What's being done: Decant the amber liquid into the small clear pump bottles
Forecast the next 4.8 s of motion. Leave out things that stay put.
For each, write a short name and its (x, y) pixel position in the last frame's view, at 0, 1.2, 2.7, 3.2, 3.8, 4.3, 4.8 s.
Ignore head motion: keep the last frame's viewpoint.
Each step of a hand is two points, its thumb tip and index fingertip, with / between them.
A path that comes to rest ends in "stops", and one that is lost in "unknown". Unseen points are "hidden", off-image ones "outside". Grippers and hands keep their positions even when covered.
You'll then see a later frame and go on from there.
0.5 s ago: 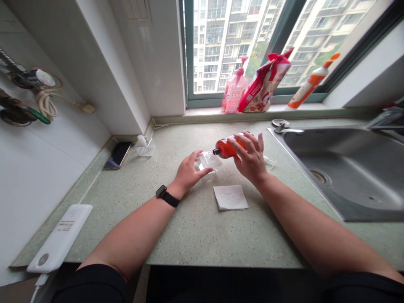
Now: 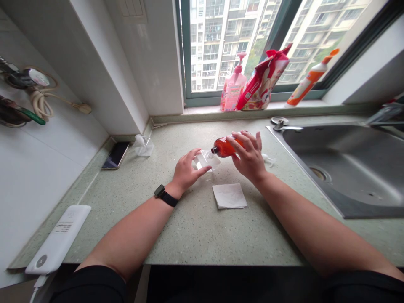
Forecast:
small clear square bottle: (205, 161) (203, 154) (207, 159) (207, 159) (213, 163) (212, 167) (212, 169)
folded white paper tissue: (229, 196) (229, 196) (229, 197) (232, 163) (234, 158) (231, 166) (228, 166)
left hand: (212, 168)/(201, 150) (204, 159)/(191, 148) (209, 166)/(197, 152) (210, 167)/(198, 152) (214, 175)/(205, 156) (216, 179)/(209, 158) (217, 180)/(211, 159)
right hand: (234, 151)/(225, 138) (225, 151)/(235, 136) (229, 191)/(223, 185) (233, 170)/(232, 167) (241, 164)/(234, 159) (229, 173)/(219, 163) (228, 174)/(216, 167)

